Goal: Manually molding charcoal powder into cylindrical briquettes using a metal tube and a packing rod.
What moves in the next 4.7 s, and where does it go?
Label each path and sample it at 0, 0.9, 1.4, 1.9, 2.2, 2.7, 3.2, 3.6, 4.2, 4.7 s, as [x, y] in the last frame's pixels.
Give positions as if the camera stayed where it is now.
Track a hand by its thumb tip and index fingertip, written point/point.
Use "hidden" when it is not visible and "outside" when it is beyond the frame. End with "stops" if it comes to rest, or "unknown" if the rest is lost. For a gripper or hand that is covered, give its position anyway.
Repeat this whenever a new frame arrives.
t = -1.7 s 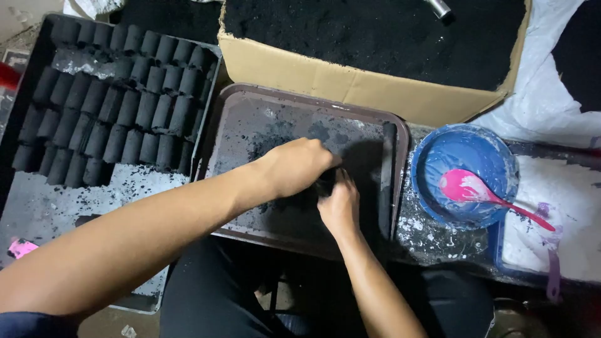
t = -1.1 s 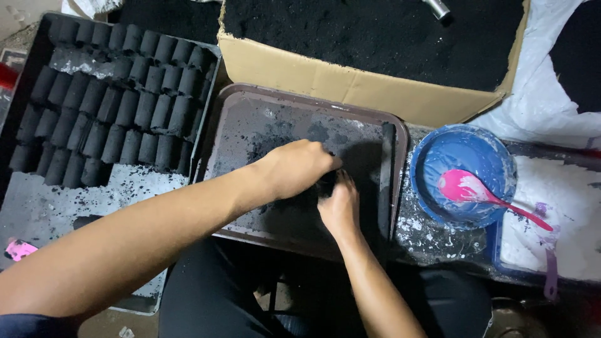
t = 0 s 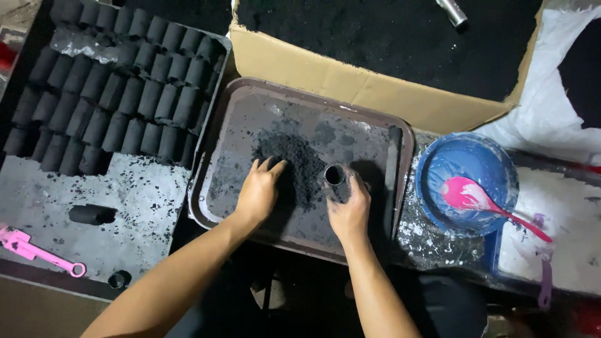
left hand: [269, 182]/[285, 164] [326, 163]/[331, 163] [330, 170]/[337, 173] [299, 152]/[311, 137] [274, 185]/[291, 156] [272, 178]/[291, 164] [319, 170]/[332, 165] [322, 172]/[348, 165] [281, 179]/[299, 150] [279, 176]/[294, 169]

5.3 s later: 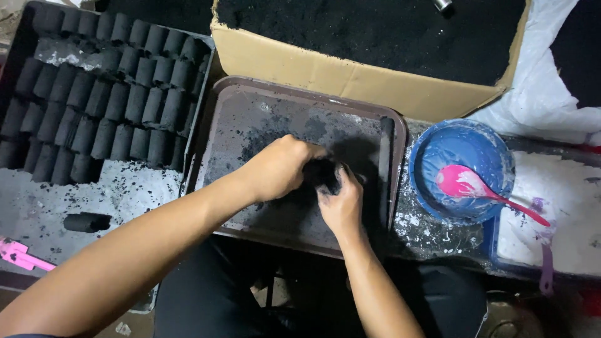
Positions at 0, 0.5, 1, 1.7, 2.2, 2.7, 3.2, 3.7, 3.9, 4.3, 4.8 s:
left hand: [303, 170]/[317, 168] [283, 183]/[299, 155] [278, 181]/[292, 172] [308, 167]/[326, 167] [285, 161]/[302, 148] [272, 214]/[269, 179] [252, 176]/[271, 161] [313, 166]/[330, 167] [311, 169]/[335, 166] [283, 185]/[304, 154] [270, 189]/[284, 181]

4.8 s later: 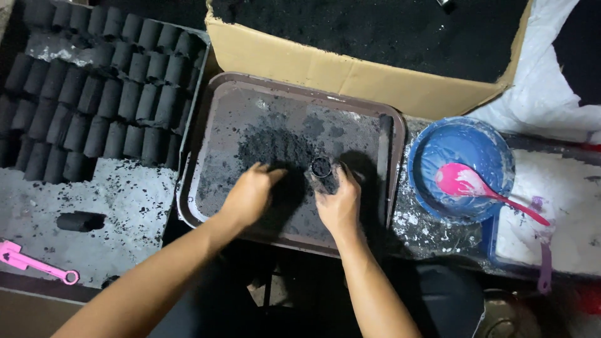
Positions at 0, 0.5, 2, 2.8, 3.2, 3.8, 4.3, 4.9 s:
short metal tube mold: [322, 171] [323, 177] [316, 170] [310, 171] [312, 168] [319, 170] [323, 171] [324, 169]
long gray packing rod: [382, 185] [382, 185] [382, 185] [382, 185] [382, 185] [382, 185] [382, 185] [369, 211]
left hand: [265, 189]/[279, 180] [295, 172]/[323, 160] [302, 187]/[312, 156] [301, 189]/[312, 156] [302, 190]/[311, 155] [304, 189]/[311, 157] [322, 188]/[320, 166] [340, 180]/[333, 154]
right hand: [310, 179]/[325, 167] [314, 187]/[325, 166] [320, 179]/[328, 152] [324, 151]/[325, 159] [325, 157]/[325, 163] [335, 175]/[345, 158] [368, 235]/[364, 242] [375, 235]/[359, 213]

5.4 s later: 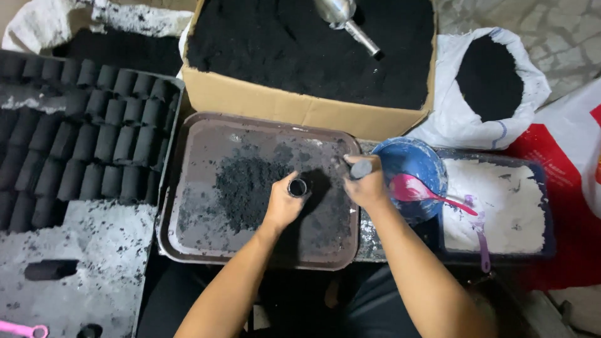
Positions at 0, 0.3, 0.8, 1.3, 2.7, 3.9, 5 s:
long gray packing rod: [360, 172] [411, 171] [412, 171] [366, 169] [346, 158] [373, 200] [375, 184]
right hand: [344, 172]/[344, 161] [369, 150]/[367, 178] [371, 159]/[357, 170] [321, 158]/[321, 156] [314, 156]/[307, 148] [333, 186]/[346, 177] [326, 171]/[336, 164]

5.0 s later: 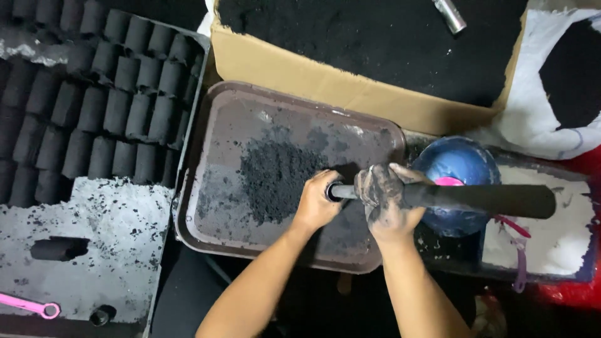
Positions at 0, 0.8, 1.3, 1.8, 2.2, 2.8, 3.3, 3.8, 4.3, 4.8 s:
long gray packing rod: [427, 196] [435, 229] [418, 187] [420, 200] [426, 195] [415, 172] [412, 197] [435, 220] [433, 203] [396, 183]
left hand: [344, 194]/[342, 188] [343, 197]/[342, 192] [347, 196]/[344, 192] [346, 198]/[346, 190] [345, 205]/[352, 196] [349, 204]/[349, 199] [343, 198]/[342, 196] [347, 202]/[348, 199] [347, 200]/[346, 194] [347, 196]/[346, 193]
right hand: [379, 181]/[391, 174] [390, 187]/[394, 176] [393, 175]/[399, 170] [394, 184]/[389, 182] [400, 180]/[401, 174] [396, 163]/[402, 158] [368, 186]/[382, 177] [401, 197]/[409, 185] [393, 189]/[389, 188] [351, 183]/[379, 164]

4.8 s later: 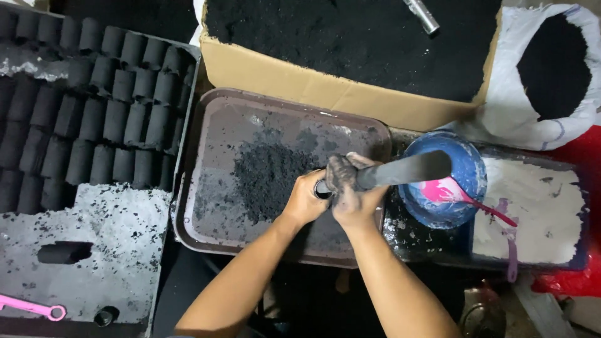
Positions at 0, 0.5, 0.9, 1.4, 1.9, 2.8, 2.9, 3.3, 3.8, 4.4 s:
long gray packing rod: [377, 176] [395, 192] [400, 193] [381, 175] [395, 180] [399, 190] [401, 180] [401, 185] [388, 212] [394, 174]
right hand: [334, 177]/[361, 159] [368, 179]/[375, 168] [362, 174]/[379, 167] [343, 169]/[360, 163] [359, 161]/[374, 160] [357, 171]/[366, 164] [358, 167]/[366, 160] [371, 174]/[381, 167] [371, 198]/[377, 189] [366, 161]/[371, 158]

